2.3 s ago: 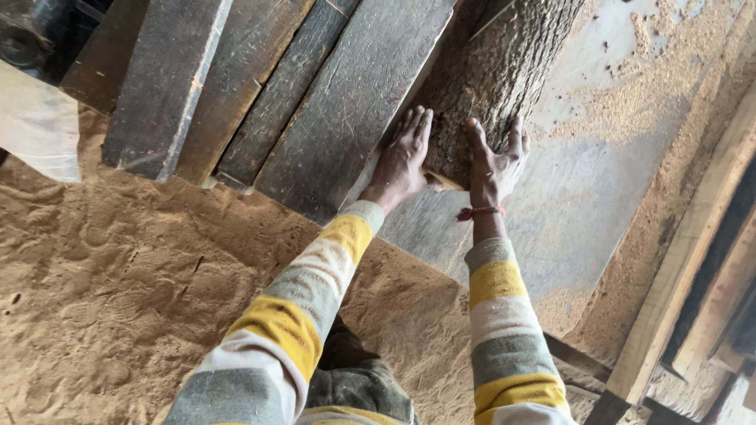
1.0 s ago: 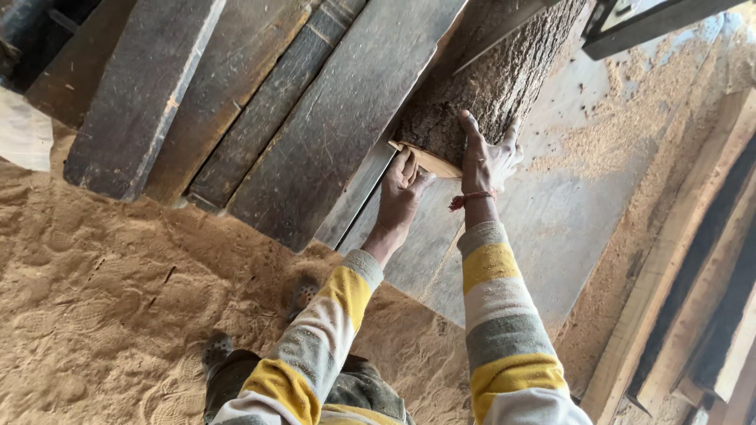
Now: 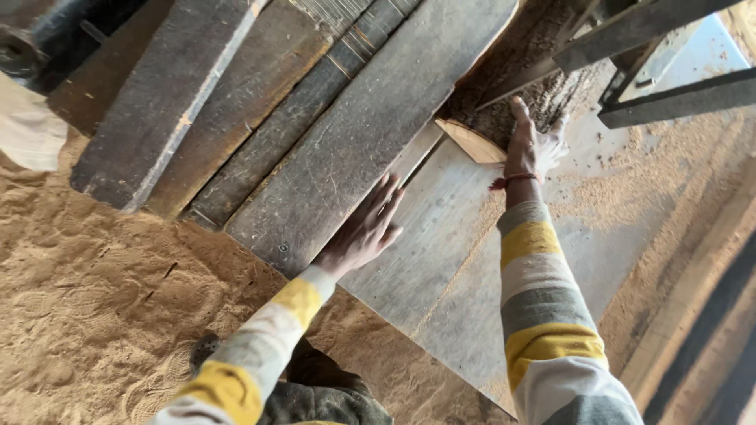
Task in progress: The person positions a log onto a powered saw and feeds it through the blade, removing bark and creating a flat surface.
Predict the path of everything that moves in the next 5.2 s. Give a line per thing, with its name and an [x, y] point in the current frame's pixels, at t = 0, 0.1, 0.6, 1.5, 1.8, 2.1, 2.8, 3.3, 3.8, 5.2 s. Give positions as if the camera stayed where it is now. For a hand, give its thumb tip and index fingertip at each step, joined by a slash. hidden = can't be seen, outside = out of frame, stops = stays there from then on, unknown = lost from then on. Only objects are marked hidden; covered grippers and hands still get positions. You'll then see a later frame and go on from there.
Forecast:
straight bark-covered log: [520, 83] [522, 75] [560, 47] [359, 345] [294, 360] [283, 360] [327, 296] [358, 262] [414, 211] [426, 191]
left hand: [405, 229]/[401, 186] [394, 243]/[388, 198] [393, 247]/[388, 202] outside/[255, 401] outside/[164, 423] outside/[187, 419] [165, 424]/[196, 370] outside/[197, 363] [216, 375]/[238, 340] [281, 260]/[296, 243]
right hand: [515, 102]/[570, 116] [517, 95]/[571, 110] [580, 71]/[602, 53] outside outside outside outside/[306, 403] [279, 369]/[332, 351] [342, 311]/[383, 294] [395, 249]/[435, 250]

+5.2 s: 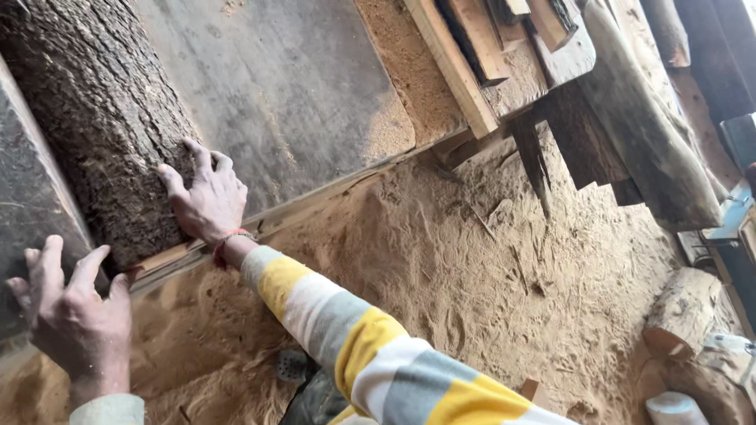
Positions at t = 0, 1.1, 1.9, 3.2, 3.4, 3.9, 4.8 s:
straight bark-covered log: [100, 112] [75, 42] [63, 19] outside outside outside [186, 111]
left hand: [123, 285]/[102, 261] [93, 211]/[40, 172] [66, 159]/[14, 136] [83, 86]/[11, 38] [75, 76]/outside [73, 122]/[18, 111] [220, 265]/[173, 258]
right hand: [161, 171]/[190, 139] [150, 101]/[163, 80] [136, 57]/[140, 39] outside outside outside [279, 226]/[289, 191]

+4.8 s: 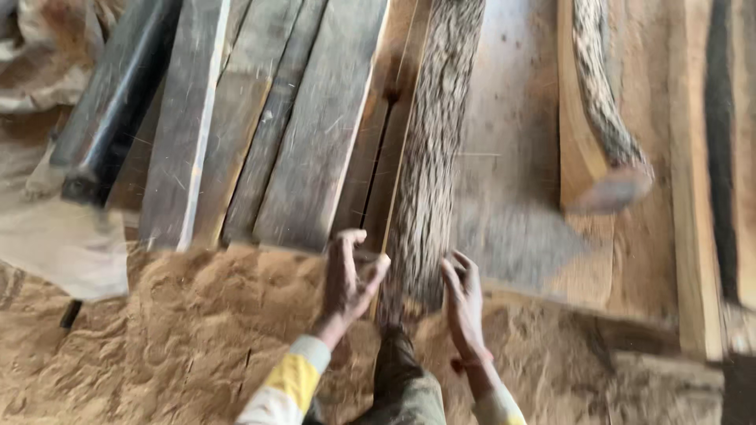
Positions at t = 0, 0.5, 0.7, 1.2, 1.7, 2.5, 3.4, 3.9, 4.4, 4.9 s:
straight bark-covered log: [431, 148] [372, 348] [343, 359] [354, 328] [363, 289] [367, 219] [378, 164] [389, 139] [394, 105] [396, 89]
left hand: [382, 259]/[358, 235] outside outside outside outside/[299, 394] [305, 416]/[312, 378] [329, 315]/[322, 274] [348, 253]/[336, 214] [360, 192]/[344, 159] [355, 196]/[344, 163]
right hand: [438, 260]/[459, 240] outside outside outside/[375, 411] [363, 407]/[385, 366] [363, 340]/[386, 289] [385, 245]/[402, 215] [400, 200]/[408, 190] [413, 147]/[418, 139] [423, 109]/[424, 102]

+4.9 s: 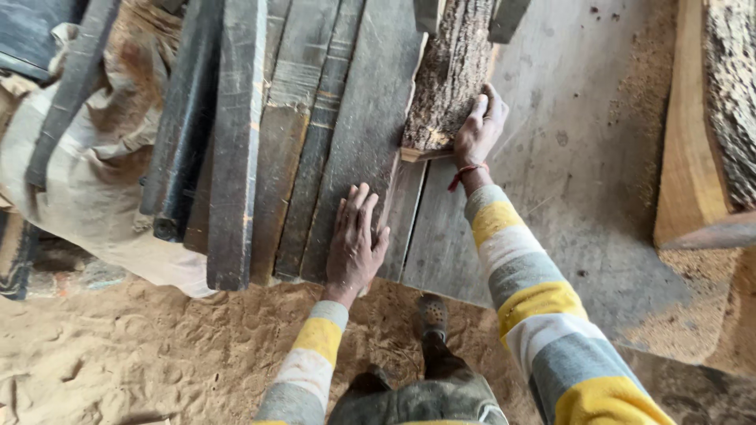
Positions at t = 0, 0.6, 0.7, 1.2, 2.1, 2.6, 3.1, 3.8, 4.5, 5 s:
straight bark-covered log: [451, 73] [460, 43] [463, 42] [491, 47] [569, 61] [539, 171] [435, 383] [318, 389] [344, 212] [322, 125]
left hand: [387, 226]/[373, 192] [384, 217]/[372, 183] [384, 217]/[372, 184] [382, 231]/[370, 199] [389, 274]/[373, 236] [405, 310]/[385, 276] outside outside/[238, 419] [294, 282]/[248, 268] [308, 166]/[244, 154]
right hand: [485, 98]/[488, 86] [510, 35]/[506, 28] [528, 36]/[517, 33] [602, 134]/[583, 130] [570, 138]/[589, 123] [480, 230]/[543, 187] outside/[419, 379] [304, 388]/[337, 342] [309, 231]/[341, 218] [348, 198]/[372, 157]

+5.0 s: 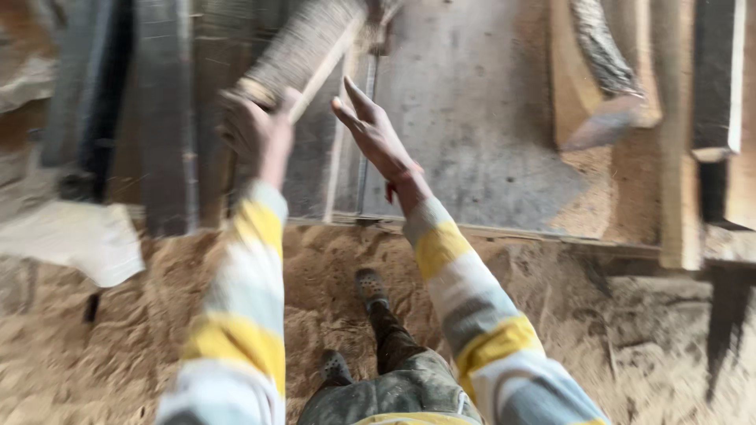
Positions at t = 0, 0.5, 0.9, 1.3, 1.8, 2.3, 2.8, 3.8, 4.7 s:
straight bark-covered log: [305, 50] outside hidden hidden hidden hidden hidden hidden hidden
curved bark-covered log: [591, 68] [588, 73] [527, 123] [479, 237] [379, 309] [375, 272] [378, 260] [370, 211] [374, 146]
left hand: [292, 93]/[220, 96] [317, 183]/[265, 159] [426, 240]/[398, 205] [399, 338]/[410, 343] outside outside/[325, 399] [318, 399]/[328, 376] [345, 404]/[321, 326] [360, 274]/[323, 222]
right hand: [341, 107]/[353, 78] [586, 114]/[641, 66] [505, 188]/[555, 162] [477, 360]/[497, 330] outside/[409, 409] [383, 408]/[405, 365] [384, 383]/[408, 343] [382, 309]/[402, 277] [391, 202]/[408, 182]

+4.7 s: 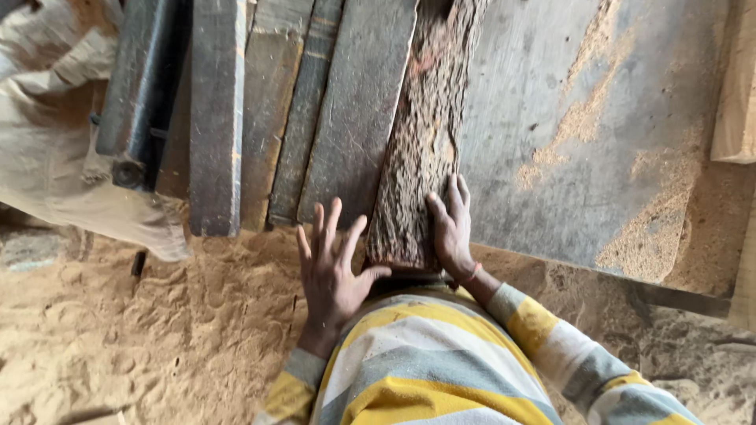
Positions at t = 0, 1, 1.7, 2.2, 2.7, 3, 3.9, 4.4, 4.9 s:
curved bark-covered log: [423, 130] [429, 121] [435, 67] [444, 34] [444, 27] [446, 17] outside stops
left hand: [391, 274]/[361, 217] [403, 197]/[369, 139] [412, 113]/[377, 65] [402, 162]/[379, 119] [393, 164]/[380, 116] [389, 158]/[380, 114] [387, 149]/[382, 107] [385, 157]/[378, 114] [398, 164]/[378, 125]
right hand: [433, 197]/[453, 175] [456, 142]/[464, 128] [473, 68]/[474, 59] [493, 27]/[487, 22] [499, 12]/[486, 8] outside [529, 13]/[519, 10] [557, 148]/[539, 138] [502, 170]/[534, 127]

